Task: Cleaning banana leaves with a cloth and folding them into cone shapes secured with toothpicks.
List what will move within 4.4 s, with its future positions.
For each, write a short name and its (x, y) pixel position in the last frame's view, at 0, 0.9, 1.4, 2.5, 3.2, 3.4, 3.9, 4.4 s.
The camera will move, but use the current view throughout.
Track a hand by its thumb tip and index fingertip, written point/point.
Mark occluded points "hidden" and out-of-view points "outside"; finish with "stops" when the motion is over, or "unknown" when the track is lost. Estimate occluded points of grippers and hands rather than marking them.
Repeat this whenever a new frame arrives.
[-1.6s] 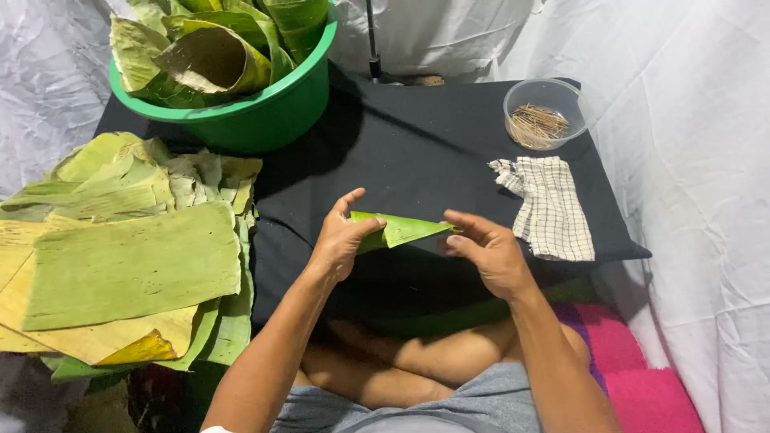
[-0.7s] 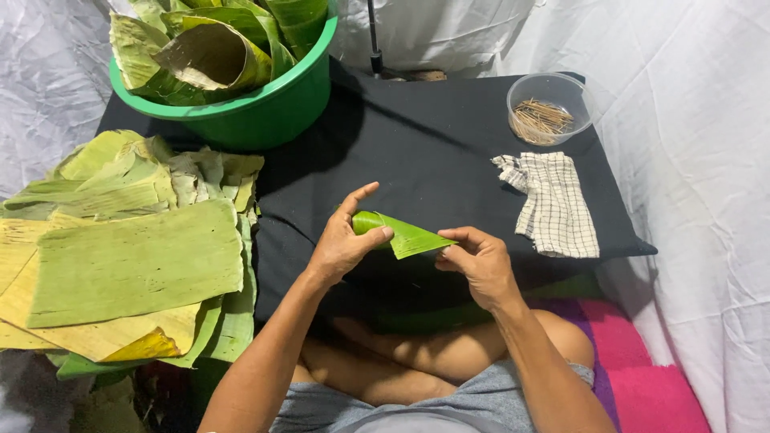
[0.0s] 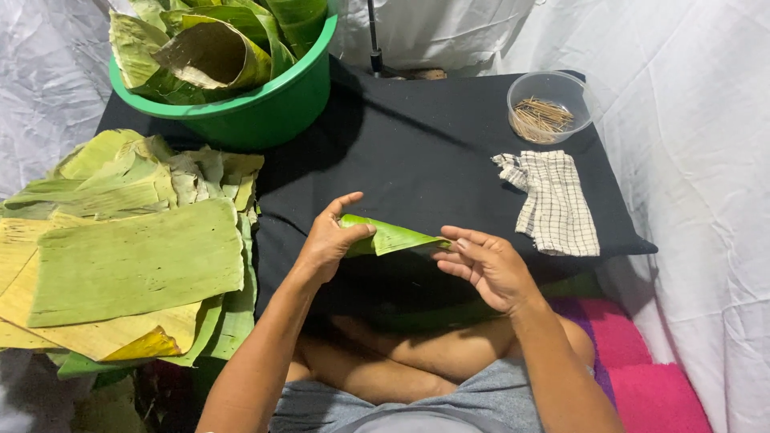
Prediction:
green banana leaf cone: (389, 238) (391, 240) (392, 237) (396, 234) (473, 187) (484, 177) (495, 161) (490, 164)
left hand: (372, 233)/(359, 194) (377, 236)/(363, 194) (389, 231)/(371, 202) (395, 234)/(372, 198) (466, 191)/(446, 154) (477, 180)/(460, 148) (489, 164)/(470, 134) (483, 167)/(464, 138)
right hand: (459, 244)/(446, 230) (454, 250)/(450, 238) (408, 247)/(400, 239) (405, 241)/(400, 236) (540, 161)/(538, 158) (557, 134)/(551, 129) (528, 143)/(529, 138) (531, 134)/(524, 133)

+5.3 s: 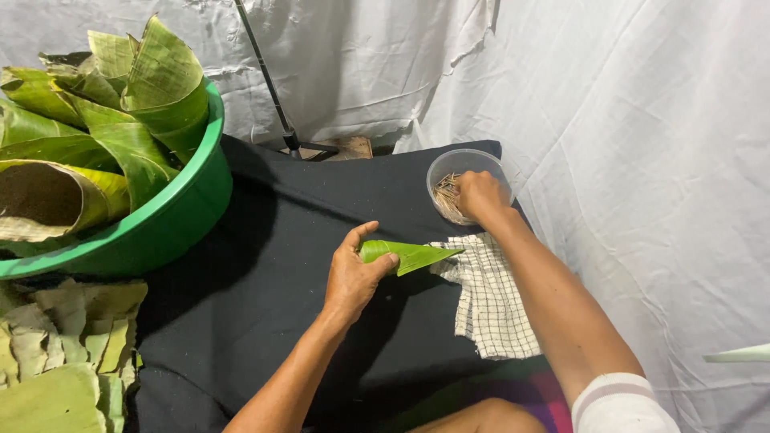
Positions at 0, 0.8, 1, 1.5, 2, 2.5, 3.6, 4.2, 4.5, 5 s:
green banana leaf cone: (405, 256) (400, 261) (398, 261) (383, 256) (336, 306) (320, 334) (329, 337) (336, 345) (333, 347) (316, 317)
wooden toothpick: hidden hidden hidden hidden (347, 321) (333, 359) (336, 348) (338, 357) (333, 342) (322, 317)
left hand: (397, 262)/(377, 225) (392, 267)/(373, 229) (390, 267)/(370, 229) (376, 263)/(352, 225) (328, 324)/(291, 277) (318, 355)/(282, 310) (315, 347)/(289, 312) (324, 357)/(302, 319) (317, 363)/(291, 317) (304, 317)/(278, 254)
right hand: (461, 199)/(457, 194) (463, 199)/(456, 196) (461, 197)/(456, 196) (445, 205)/(441, 193) (364, 335)/(357, 329) (343, 366)/(335, 361) (343, 357)/(345, 346) (345, 357)/(366, 360) (338, 360)/(361, 362) (362, 341)/(367, 323)

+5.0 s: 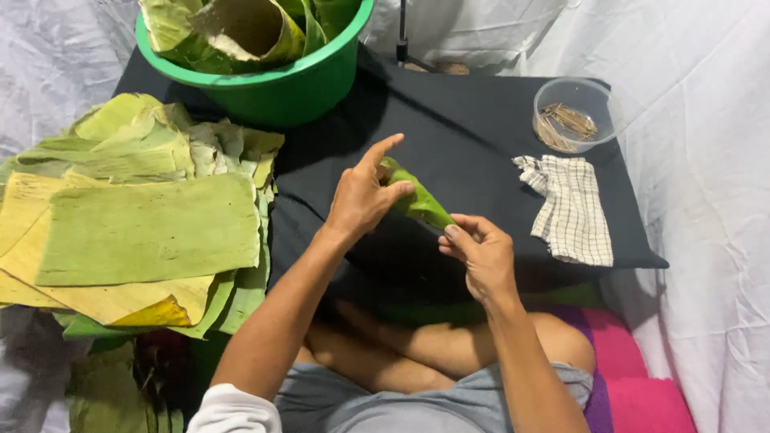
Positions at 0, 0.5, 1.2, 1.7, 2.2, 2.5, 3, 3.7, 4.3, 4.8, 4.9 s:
green banana leaf cone: (417, 200) (413, 174) (431, 207) (442, 216) (440, 238) (443, 236) (441, 196) (446, 209) (425, 235) (438, 206) (441, 201)
wooden toothpick: (422, 202) (418, 177) (427, 212) (431, 221) (435, 230) (437, 229) hidden hidden hidden hidden hidden
left hand: (414, 192)/(402, 137) (433, 193)/(419, 185) (434, 228)/(431, 208) (428, 237)/(431, 205) (427, 244)/(436, 227) (426, 242)/(434, 226) (430, 233)/(419, 187) (431, 225)/(427, 188) (424, 236)/(412, 208) (425, 230)/(413, 193) (429, 229)/(415, 191)
right hand: (449, 229)/(453, 218) (439, 230)/(441, 221) (434, 212)/(437, 198) (447, 205)/(448, 208) (448, 218)/(451, 203) (451, 210)/(451, 198) (451, 208)/(454, 202) (438, 231)/(453, 195) (434, 241)/(439, 216) (435, 232)/(439, 210) (440, 228)/(439, 212)

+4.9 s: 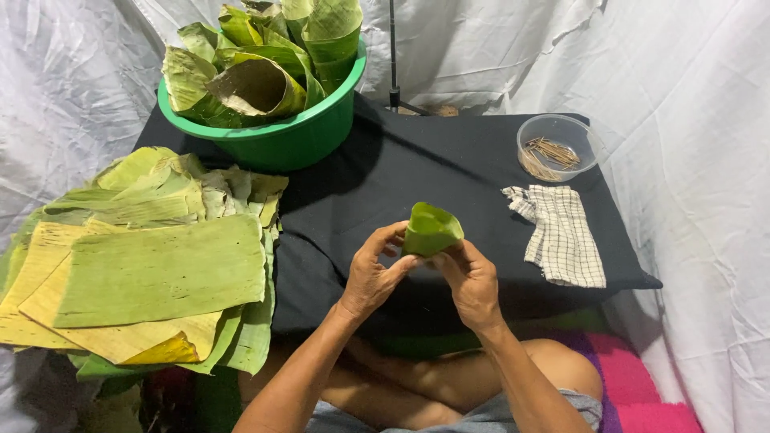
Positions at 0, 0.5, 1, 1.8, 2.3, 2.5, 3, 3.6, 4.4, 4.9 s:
green banana leaf cone: (431, 231) (410, 231) (325, 187) (91, 24) (142, 52) (158, 65) (166, 85) stops
rectangular green banana leaf sheet: (165, 272) (165, 272) (165, 272) (165, 272) (165, 272) (165, 272) (165, 272) (178, 258) (179, 265) (302, 237)
left hand: (423, 257)/(408, 223) (403, 256)/(397, 227) (340, 216)/(324, 180) (173, 64)/(111, 13) (178, 88)/(147, 42) (198, 94)/(169, 61) (206, 108)/(186, 88) (134, 246)/(101, 237) (99, 258)/(80, 248) (216, 222)/(205, 206)
right hand: (433, 256)/(432, 241) (424, 261)/(421, 240) (364, 219)/(359, 192) (169, 51)/(159, 24) (197, 66)/(208, 49) (205, 76)/(217, 59) (204, 113)/(193, 101) (265, 224)/(276, 211) (284, 229)/(288, 223) (401, 222)/(408, 215)

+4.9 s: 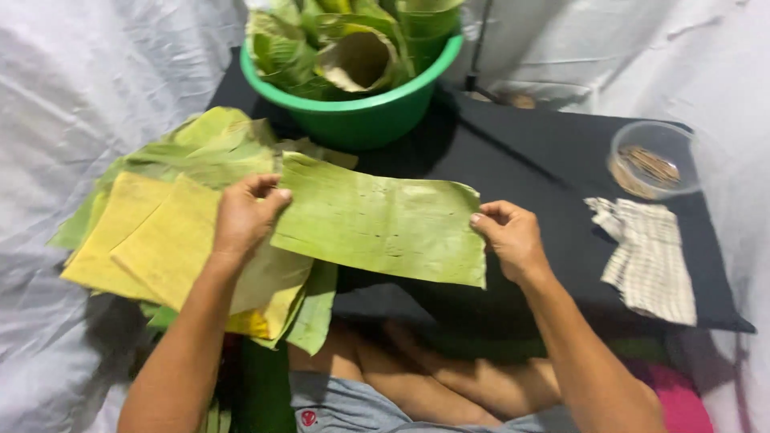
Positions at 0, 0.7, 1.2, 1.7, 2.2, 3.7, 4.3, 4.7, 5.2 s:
rectangular green banana leaf sheet: (379, 225) (501, 241) (525, 245) (544, 241) (518, 245) (524, 227) (529, 247) (530, 240) (513, 241)
white checkered cloth: (647, 256) (629, 239) (658, 226) (465, 236) (585, 241) (628, 233) (528, 249) (469, 245) (541, 241)
left hand: (288, 197)/(279, 180) (404, 225)/(403, 210) (426, 243)/(426, 214) (429, 244)/(426, 224) (426, 246)/(426, 216) (430, 190)/(436, 166) (422, 253)/(429, 255) (417, 261)/(429, 255) (417, 262)/(428, 257)
right hand: (470, 218)/(478, 212) (594, 244)/(620, 218) (657, 229)/(682, 208) (438, 234)/(442, 210) (562, 231)/(572, 210) (641, 227)/(642, 206) (531, 244)/(530, 223) (444, 245)/(448, 220) (596, 221)/(613, 216)

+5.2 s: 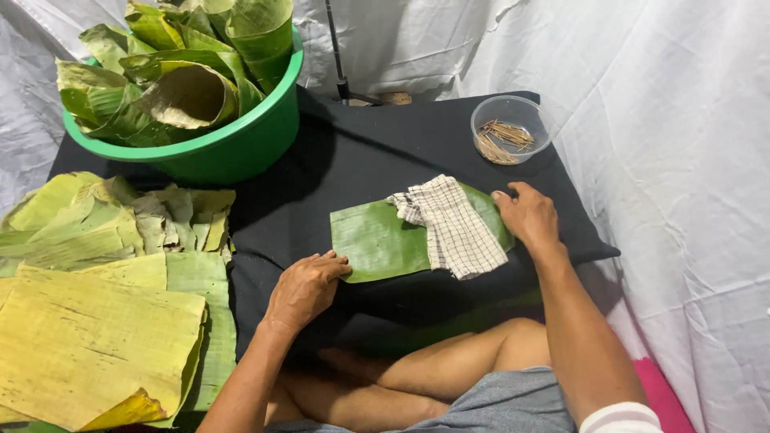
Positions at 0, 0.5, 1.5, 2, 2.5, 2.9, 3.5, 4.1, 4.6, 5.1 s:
rectangular green banana leaf sheet: (421, 233) (420, 233) (426, 231) (429, 227) (421, 233) (420, 232) (423, 234) (425, 235) (415, 235) (408, 206)
white checkered cloth: (455, 225) (455, 225) (426, 222) (374, 236) (450, 219) (465, 218) (537, 211) (548, 213) stops
left hand: (340, 276)/(350, 269) (340, 277)/(352, 270) (346, 284)/(347, 247) (345, 282)/(347, 250) (343, 283)/(346, 246) (345, 282)/(347, 246) (352, 283)/(349, 251) (347, 234)/(354, 200) (334, 214)/(341, 208) (326, 242)/(335, 239)
right hand: (495, 196)/(509, 188) (496, 190)/(501, 167) (416, 228)/(414, 208) (354, 243)/(354, 223) (431, 220)/(437, 206) (450, 220)/(449, 204) (528, 210)/(528, 194) (486, 204)/(473, 183) (475, 199)/(467, 184) (497, 218)/(495, 221)

